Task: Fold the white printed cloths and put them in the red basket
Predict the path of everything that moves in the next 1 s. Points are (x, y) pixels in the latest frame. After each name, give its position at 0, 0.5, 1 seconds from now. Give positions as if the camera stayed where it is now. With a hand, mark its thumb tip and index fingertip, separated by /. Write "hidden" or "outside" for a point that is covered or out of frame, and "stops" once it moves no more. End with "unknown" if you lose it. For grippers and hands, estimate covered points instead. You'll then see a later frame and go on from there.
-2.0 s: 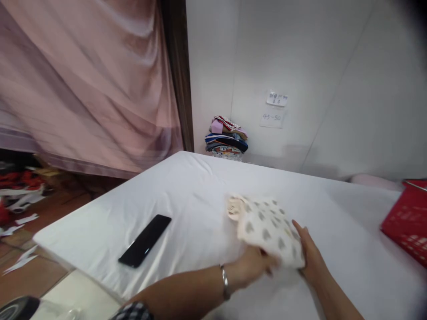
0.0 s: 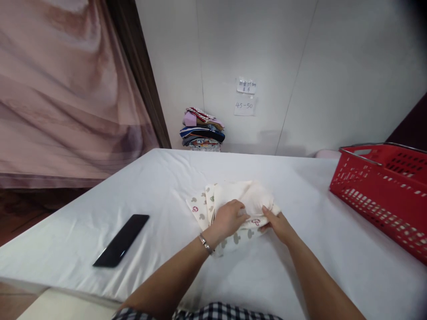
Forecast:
white mushroom-print cloth: (237, 206) (241, 205) (240, 216)
left hand: (250, 218)/(248, 211) (204, 181)/(207, 183) (210, 188)/(212, 197)
right hand: (262, 207)/(259, 212) (288, 196)/(283, 196) (282, 208)/(287, 194)

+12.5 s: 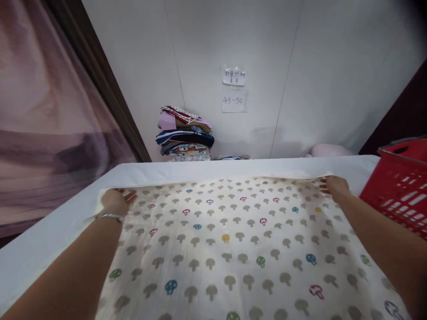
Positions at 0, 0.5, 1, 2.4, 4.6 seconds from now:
white mushroom-print cloth: (230, 249) (229, 240) (229, 241) (232, 232) (254, 255)
left hand: (115, 187)/(123, 179) (108, 166)/(118, 166) (186, 187)/(186, 185) (224, 191)/(219, 182) outside
right hand: (327, 177)/(320, 176) (329, 157)/(319, 155) (283, 180)/(280, 178) (246, 181)/(244, 178) (326, 285)/(309, 259)

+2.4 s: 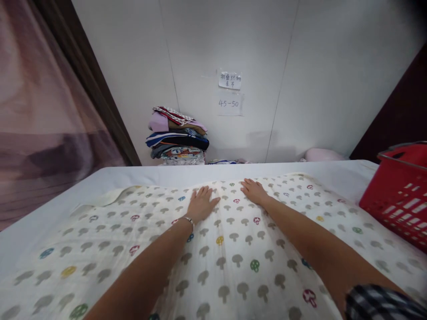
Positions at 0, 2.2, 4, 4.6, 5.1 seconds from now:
white mushroom-print cloth: (227, 244) (253, 278) (230, 261) (269, 274) (287, 275)
left hand: (219, 198)/(214, 189) outside (127, 258)/(140, 251) (206, 245)/(203, 234) (218, 238)/(216, 237)
right hand: (243, 187)/(241, 184) (337, 313)/(315, 278) unknown

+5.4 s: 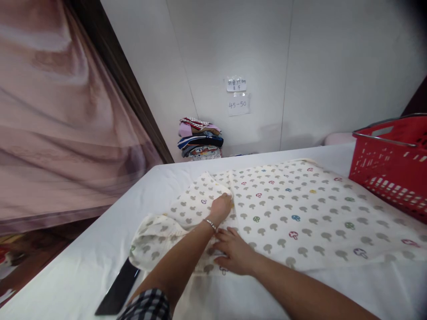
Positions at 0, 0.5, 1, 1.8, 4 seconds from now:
white mushroom-print cloth: (270, 220) (272, 219) (270, 219) (249, 216) (168, 225)
left hand: (230, 201)/(229, 202) (231, 204)/(229, 203) (221, 200)/(226, 196) (225, 232)/(230, 224) (77, 280)/(86, 267)
right hand: (215, 265)/(210, 254) (214, 264)/(210, 254) (214, 264)/(209, 252) (230, 218)/(234, 220) (150, 165)/(150, 166)

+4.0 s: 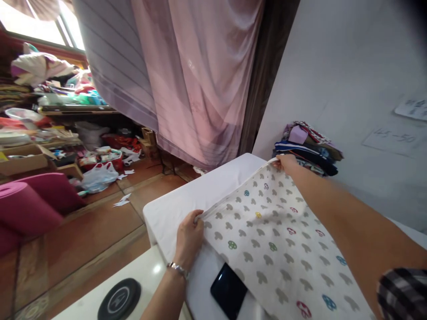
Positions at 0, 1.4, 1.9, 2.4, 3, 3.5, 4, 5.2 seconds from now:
white mushroom-print cloth: (287, 240) (297, 249) (288, 240) (285, 242) (292, 245) (284, 240) (277, 236) (356, 281)
right hand: (275, 154)/(274, 155) (279, 200)/(279, 198) (268, 182)/(268, 180) (268, 177)/(268, 177) (256, 193)/(256, 189) (250, 178)/(247, 171) (245, 174)/(243, 172) (271, 217)/(269, 204)

